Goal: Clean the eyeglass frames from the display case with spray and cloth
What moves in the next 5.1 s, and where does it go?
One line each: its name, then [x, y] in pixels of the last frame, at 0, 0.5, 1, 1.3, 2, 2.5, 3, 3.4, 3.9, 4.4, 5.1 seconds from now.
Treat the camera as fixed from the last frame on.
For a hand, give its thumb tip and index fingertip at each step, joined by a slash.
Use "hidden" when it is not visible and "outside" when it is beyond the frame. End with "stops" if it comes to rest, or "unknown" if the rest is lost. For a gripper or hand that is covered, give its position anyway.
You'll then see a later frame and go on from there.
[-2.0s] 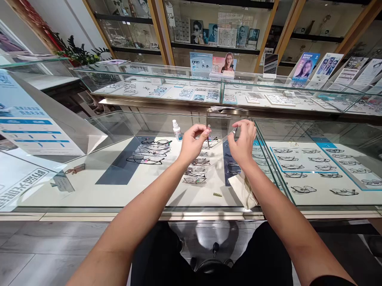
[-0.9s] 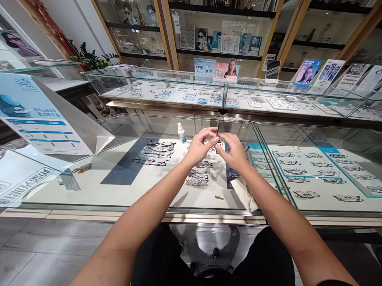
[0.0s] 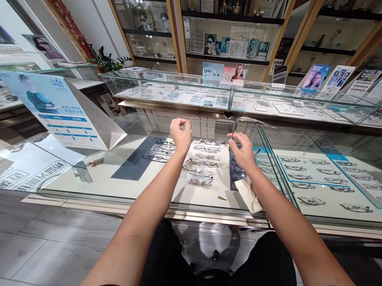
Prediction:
black half-rim eyeglasses: [234, 131] [234, 130] [236, 130] [238, 129] [230, 134] [224, 140] [232, 134] [235, 133] [237, 132] [249, 127] [247, 127]
small white spray bottle: [189, 130] [188, 130] [189, 128] [200, 128] [206, 133] [210, 136] [214, 141] [190, 130] [192, 131] [197, 133] [197, 133]
cream cleaning cloth: [248, 195] [248, 195] [248, 195] [248, 195] [248, 195] [248, 195] [248, 195] [248, 195] [248, 195] [248, 195] [248, 175]
left hand: [187, 123]/[189, 125] [192, 132]/[185, 122] [196, 130]/[193, 125] [203, 121]/[205, 125] [208, 121]/[211, 138] [217, 129]/[213, 140] [225, 138]/[217, 145] [194, 131]/[193, 129] unknown
right hand: [230, 139]/[226, 138] [231, 139]/[227, 137] [233, 137]/[229, 138] [236, 136]/[231, 136] [232, 138]/[226, 144] [225, 141]/[221, 148] [233, 134]/[228, 139] [237, 132]/[232, 137] [238, 131]/[234, 136] [250, 124]/[245, 129] [249, 124]/[244, 130]

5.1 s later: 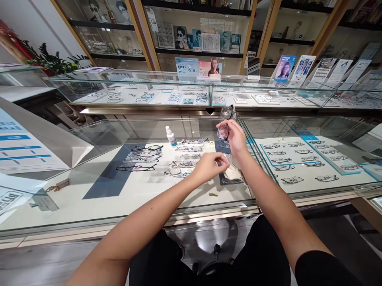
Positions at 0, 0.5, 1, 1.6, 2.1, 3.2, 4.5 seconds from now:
black half-rim eyeglasses: [226, 122] [222, 125] [210, 136] [210, 141] [206, 142] [205, 136] [205, 136]
cream cleaning cloth: [232, 169] [209, 150] [194, 140] [202, 143] [199, 145] [199, 137] [200, 140]
left hand: [230, 166]/[226, 167] [203, 136]/[198, 134] [190, 127]/[181, 125] [203, 135]/[195, 133] [204, 133]/[194, 131] [205, 134]/[202, 129] [205, 133]/[203, 132]
right hand: [226, 119]/[223, 126] [221, 122]/[218, 130] [207, 135]/[207, 141] [204, 139]/[204, 144] [202, 141]/[202, 148] [203, 139]/[202, 148] [204, 138]/[204, 148]

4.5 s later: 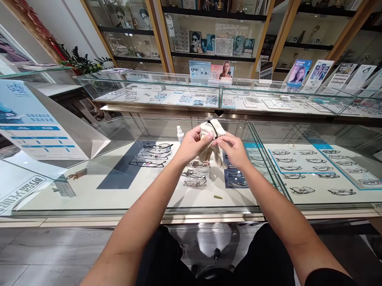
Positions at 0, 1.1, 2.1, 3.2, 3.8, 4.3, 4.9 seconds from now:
black half-rim eyeglasses: [215, 137] [215, 139] [216, 139] [217, 144] [226, 129] [222, 131] [221, 132]
cream cleaning cloth: [211, 141] [208, 145] [206, 146] [206, 147] [211, 145] [214, 156] [210, 157]
left hand: [216, 134]/[213, 133] [217, 137]/[213, 136] [220, 142]/[214, 140] [217, 135]/[207, 139] [209, 127]/[213, 134] [221, 136]/[220, 148] [224, 138]/[220, 146]
right hand: [215, 139]/[213, 148] [214, 145]/[215, 154] [216, 142]/[217, 151] [213, 147]/[212, 154] [228, 130]/[225, 136] [224, 133]/[218, 136] [218, 136]/[211, 137]

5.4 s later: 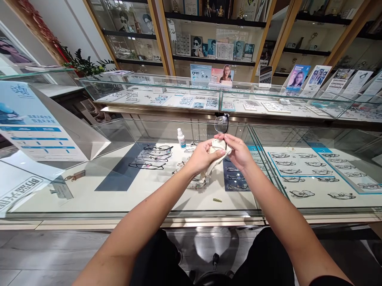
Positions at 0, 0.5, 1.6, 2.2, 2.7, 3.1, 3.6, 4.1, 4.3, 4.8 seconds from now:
black half-rim eyeglasses: [222, 135] [224, 134] [221, 137] [226, 134] [224, 135] [221, 136] [226, 133] [222, 136] [227, 132] [248, 122]
cream cleaning cloth: [215, 156] [217, 154] [211, 156] [215, 156] [212, 157] [211, 157] [216, 156] [214, 159] [214, 161] [240, 162]
left hand: [230, 155]/[223, 147] [232, 152]/[225, 142] [221, 138]/[220, 145] [226, 147]/[227, 145] [226, 145]/[222, 143] [221, 139]/[221, 142] [228, 152]/[227, 146] [224, 141]/[218, 150] [222, 140]/[214, 152] [229, 153]/[230, 151]
right hand: [223, 137]/[219, 140] [224, 134]/[221, 137] [220, 139]/[218, 144] [226, 133]/[225, 139] [223, 135]/[220, 142] [220, 139]/[218, 145] [227, 133]/[226, 138] [222, 136]/[221, 141] [228, 132]/[226, 135] [251, 120]/[249, 123]

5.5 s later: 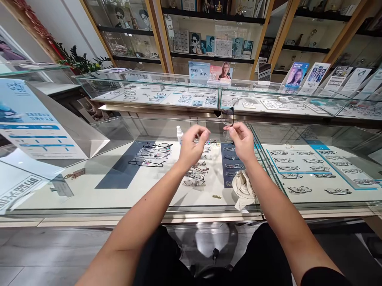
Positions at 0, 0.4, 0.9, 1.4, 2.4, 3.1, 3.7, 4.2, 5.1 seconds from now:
black half-rim eyeglasses: [227, 126] [215, 133] [216, 132] [216, 125] stops
left hand: [212, 133]/[211, 136] [213, 138]/[212, 122] [216, 140]/[213, 127] [208, 132]/[196, 115] [209, 135]/[189, 113] [209, 135]/[191, 115] [209, 135]/[190, 112] [210, 132]/[192, 114] [210, 133]/[191, 118]
right hand: [229, 127]/[228, 131] [218, 136]/[219, 141] [219, 137]/[219, 143] [238, 135]/[239, 117] [223, 134]/[233, 117] [222, 134]/[232, 118] [223, 134]/[234, 117] [223, 134]/[235, 116] [238, 128]/[234, 116]

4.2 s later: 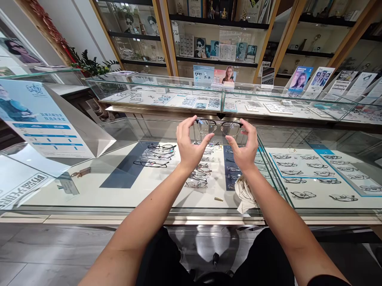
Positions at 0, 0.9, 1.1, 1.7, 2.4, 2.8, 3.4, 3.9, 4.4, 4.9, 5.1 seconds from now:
black half-rim eyeglasses: [218, 126] [218, 127] [219, 127] [218, 126] [220, 130] [221, 130] [219, 128] [219, 130] [218, 130] [217, 135] [219, 138]
left hand: [214, 134]/[197, 117] [214, 135]/[196, 120] [215, 135]/[197, 119] [212, 133]/[199, 118] [217, 140]/[200, 123] [217, 137]/[202, 122] [215, 136]/[201, 120] [216, 136]/[202, 120] [215, 136]/[200, 119] [214, 137]/[203, 119] [219, 142]/[210, 123]
right hand: [227, 136]/[239, 119] [241, 131]/[238, 119] [244, 129]/[238, 122] [242, 128]/[238, 124] [241, 127]/[236, 127] [243, 127]/[241, 126] [242, 127]/[239, 125] [241, 127]/[236, 128] [238, 127]/[234, 128] [231, 132]/[230, 131] [223, 136]/[223, 139]

